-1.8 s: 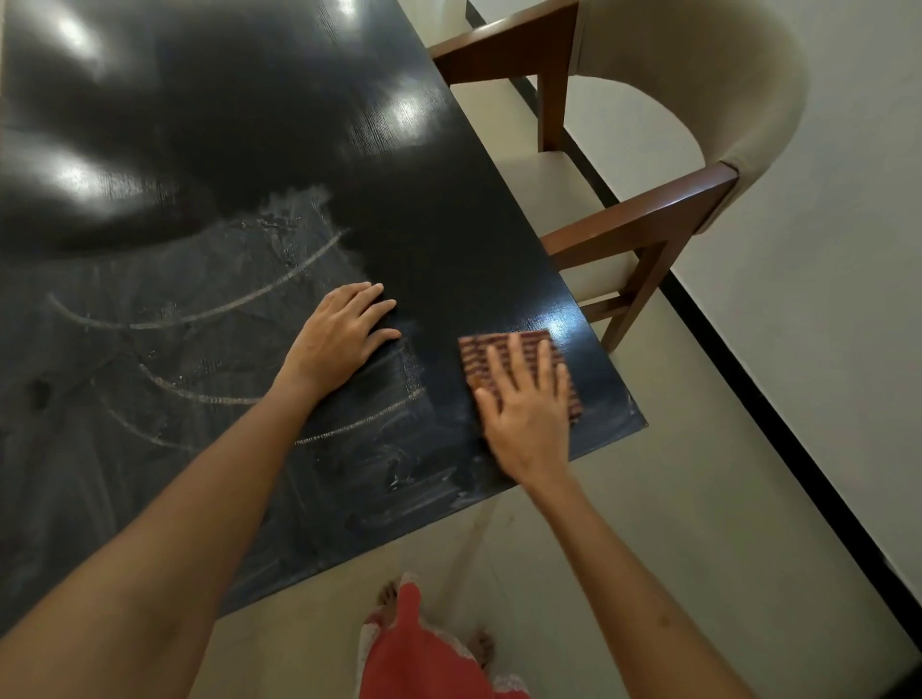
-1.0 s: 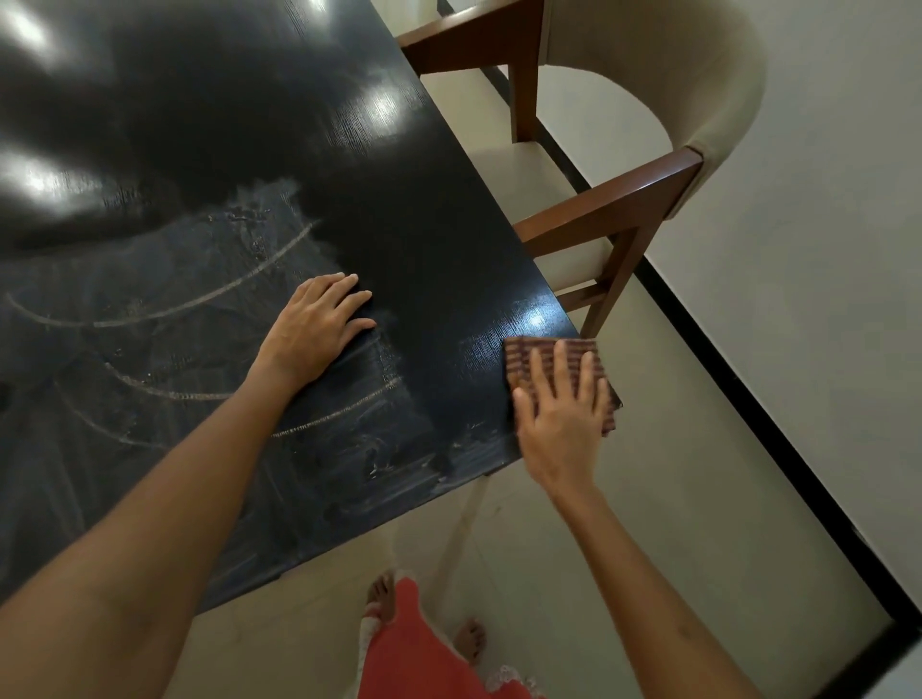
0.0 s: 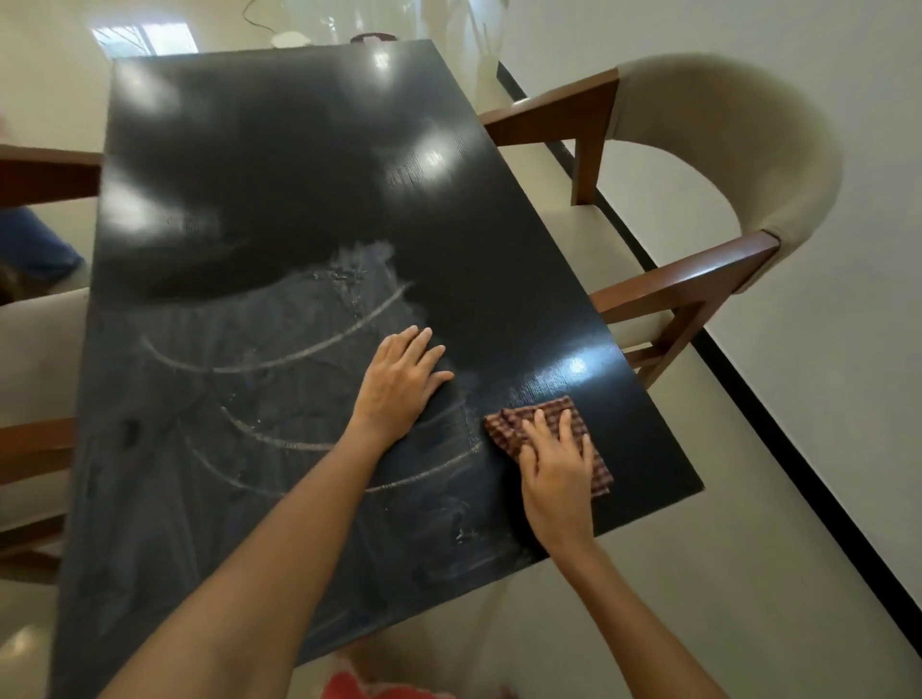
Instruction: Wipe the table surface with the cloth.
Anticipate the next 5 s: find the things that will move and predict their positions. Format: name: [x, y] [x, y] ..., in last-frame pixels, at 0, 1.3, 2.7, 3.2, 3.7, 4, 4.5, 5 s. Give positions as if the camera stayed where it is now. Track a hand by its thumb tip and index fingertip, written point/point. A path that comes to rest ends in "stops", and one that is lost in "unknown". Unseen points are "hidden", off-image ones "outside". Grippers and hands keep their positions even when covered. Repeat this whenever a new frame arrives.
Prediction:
checkered cloth: [547, 440] [284, 280] [394, 330] [391, 358] [354, 401] [407, 396] [393, 448] [484, 460]
left hand: [444, 372]/[429, 351] [247, 336]/[247, 321] [250, 337]/[252, 317] [251, 339]/[253, 319] [266, 342]/[266, 318] [267, 372]/[270, 342] [280, 404]/[284, 378] [277, 405]/[284, 378]
right hand: [527, 441]/[523, 422] [245, 297]/[250, 268] [354, 332]/[371, 303] [355, 362]/[372, 333] [311, 413]/[329, 377] [367, 401]/[386, 368] [346, 458]/[365, 416] [442, 461]/[462, 422]

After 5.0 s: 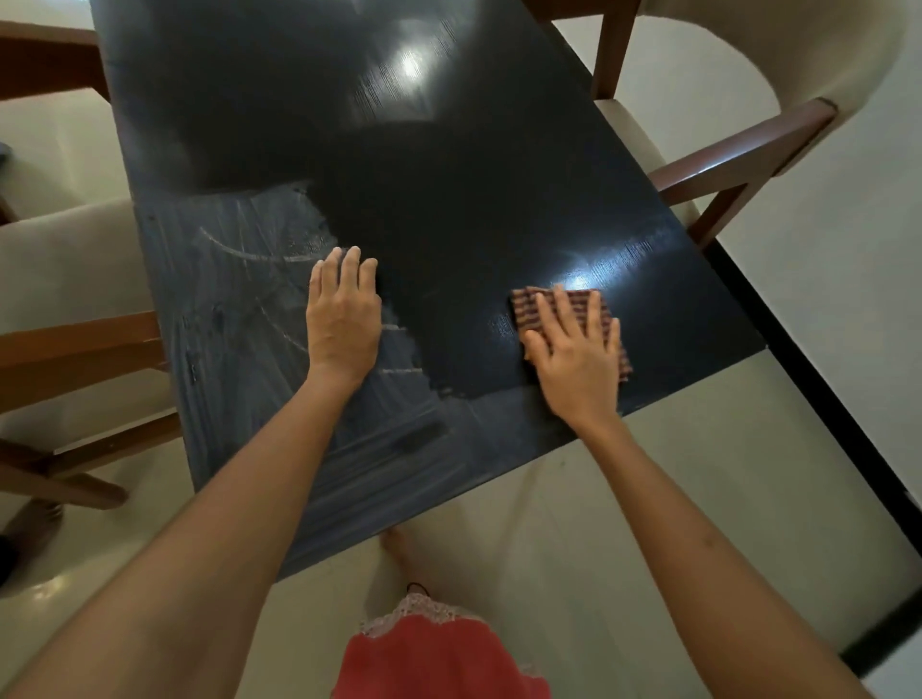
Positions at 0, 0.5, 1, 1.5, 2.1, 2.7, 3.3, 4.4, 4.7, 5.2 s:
checkered cloth: [568, 331] [490, 403] [632, 360] [545, 411] [633, 309] [267, 162] [274, 198] [250, 243] [180, 262] [343, 271]
left hand: [358, 290]/[361, 262] [361, 291]/[364, 264] [362, 286]/[363, 260] [362, 287]/[361, 263] [364, 290]/[370, 265] [211, 292]/[214, 281] [205, 299]/[224, 298] [167, 305]/[186, 298] [117, 308]/[122, 297] [135, 315]/[152, 304]
right hand: [529, 333]/[540, 300] [451, 422]/[454, 379] [596, 361]/[606, 329] [513, 436]/[514, 393] [649, 310]/[646, 298] [254, 163]/[273, 152] [232, 191]/[263, 177] [208, 263]/[237, 223] [139, 297]/[143, 258] [306, 283]/[328, 242]

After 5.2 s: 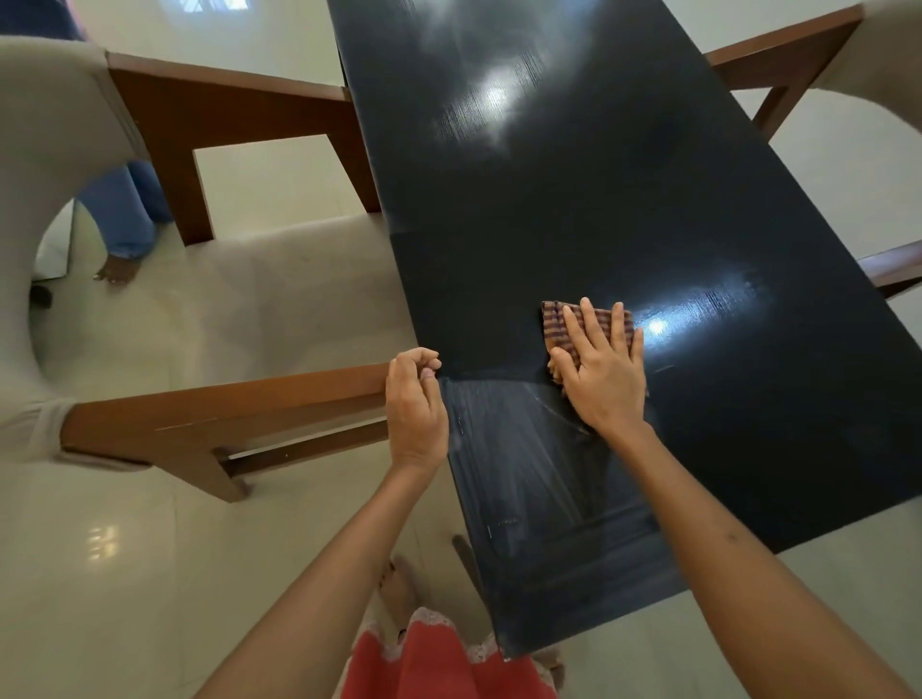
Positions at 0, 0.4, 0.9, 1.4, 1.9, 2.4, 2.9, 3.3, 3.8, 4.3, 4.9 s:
checkered cloth: [588, 340] [487, 369] [610, 381] [507, 425] [637, 419] [546, 458] [647, 463] [493, 423] [502, 496] [667, 498] [518, 602]
left hand: [425, 369]/[437, 359] [433, 343]/[445, 334] [464, 348]/[480, 342] [493, 354]/[505, 344] [519, 350]/[529, 342] [546, 371]/[553, 358] [511, 400]/[523, 386] [441, 395]/[452, 372] [464, 401]/[475, 377] [521, 436]/[526, 412] [585, 453]/[589, 430]
right hand: [556, 349]/[568, 309] [437, 401]/[440, 354] [585, 393]/[595, 350] [455, 462]/[457, 416] [604, 435]/[617, 387] [507, 492]/[505, 438] [609, 479]/[623, 425] [437, 443]/[446, 392] [461, 533]/[461, 474] [642, 515]/[651, 459] [461, 642]/[455, 588]

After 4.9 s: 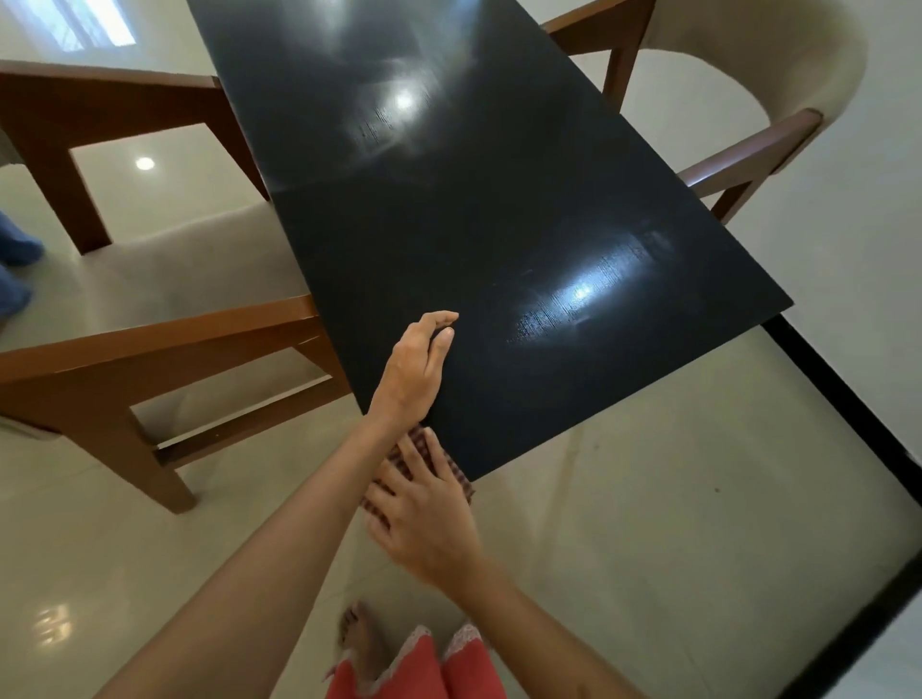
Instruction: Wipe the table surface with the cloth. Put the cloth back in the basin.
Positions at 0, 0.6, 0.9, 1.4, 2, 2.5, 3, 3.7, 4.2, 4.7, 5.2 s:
checkered cloth: [418, 471] [462, 473] [692, 382] [817, 299] [882, 183] outside outside outside outside outside outside
left hand: [445, 329]/[453, 316] [489, 325]/[496, 312] [605, 311]/[607, 303] [798, 256]/[779, 236] [863, 157]/[865, 129] outside outside outside outside outside outside
right hand: [368, 507]/[362, 473] [475, 501]/[443, 479] [687, 381]/[686, 356] [824, 300]/[794, 279] [894, 183]/[874, 170] outside outside outside outside outside outside

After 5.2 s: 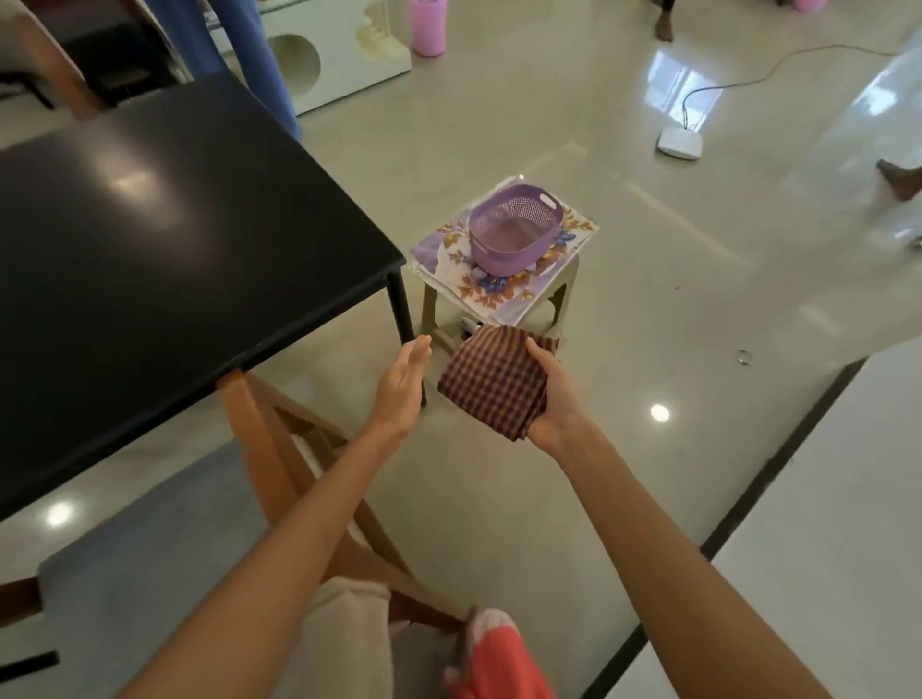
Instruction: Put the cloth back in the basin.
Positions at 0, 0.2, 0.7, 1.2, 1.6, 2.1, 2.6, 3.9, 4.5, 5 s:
checkered cloth: [497, 380] [515, 362] [565, 268] [573, 183] [550, 153] [519, 142] [482, 140] [514, 233] stops
stack of floral placemats: [500, 268] [500, 268] [500, 268] [500, 268] [500, 268] [500, 268] [500, 268] [500, 268] [500, 268] [511, 242]
left hand: [426, 337]/[433, 333] [457, 312]/[457, 312] [502, 227]/[495, 236] [530, 132]/[519, 151] [517, 116]/[506, 140] [498, 126]/[484, 160] [505, 160]/[496, 174] [555, 201]/[563, 207] [548, 203]/[542, 205] [547, 203]/[541, 196]
right hand: [520, 346]/[506, 353] [541, 325]/[525, 334] [592, 229]/[574, 238] [594, 127]/[572, 150] [553, 106]/[545, 126] [523, 110]/[511, 129] [482, 117]/[476, 132] [491, 225]/[494, 227] [482, 220]/[469, 222] [492, 212]/[480, 209]

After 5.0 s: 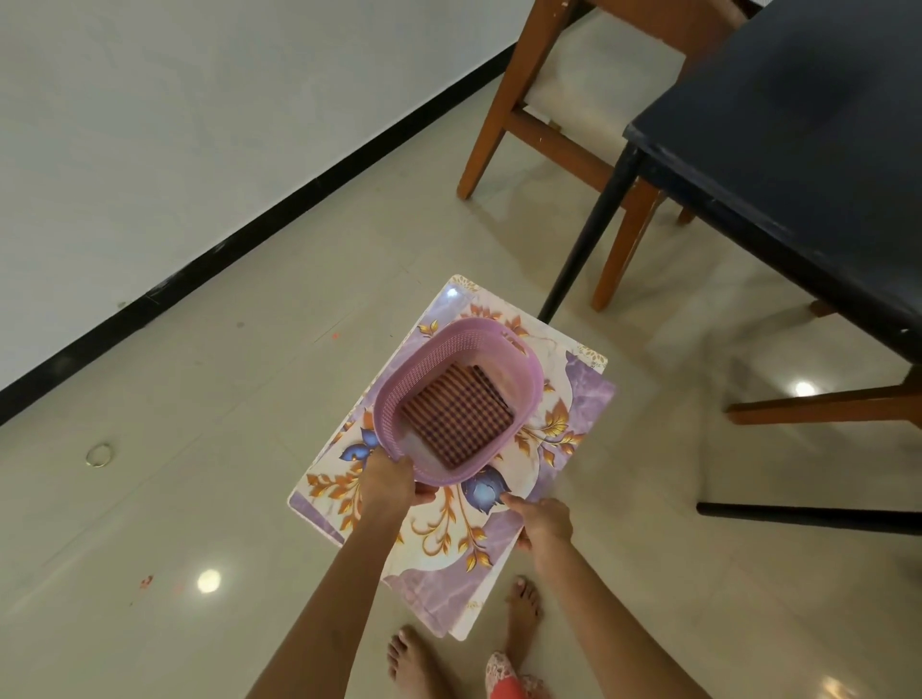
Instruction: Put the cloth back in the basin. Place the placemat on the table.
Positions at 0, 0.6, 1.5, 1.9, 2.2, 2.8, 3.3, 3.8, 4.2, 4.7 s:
checkered cloth: [457, 415] [457, 415] [436, 416] [472, 426] hidden hidden hidden hidden hidden hidden
purple plastic basin: [458, 401] [457, 403] [434, 399] [475, 408] [430, 446] hidden hidden hidden hidden hidden
stack of floral placemats: [452, 468] [451, 468] [624, 351] [743, 275] [687, 296] [465, 440] [471, 438] [471, 438] [482, 444] [501, 443]
left hand: [401, 456]/[413, 456] [403, 460]/[413, 454] [373, 473]/[386, 456] [420, 474]/[423, 462] [394, 428]/[396, 450] [342, 423]/[337, 418] [365, 442]/[339, 424] [359, 439]/[336, 430] [365, 435]/[342, 425] [383, 439]/[356, 419]
right hand: [497, 495]/[519, 510] [486, 500]/[510, 500] [724, 440]/[717, 424] [888, 403]/[884, 383] [836, 420]/[845, 413] [527, 519]/[538, 493] [533, 506]/[553, 487] [544, 492]/[582, 483] [571, 496]/[588, 511] [615, 503]/[627, 506]

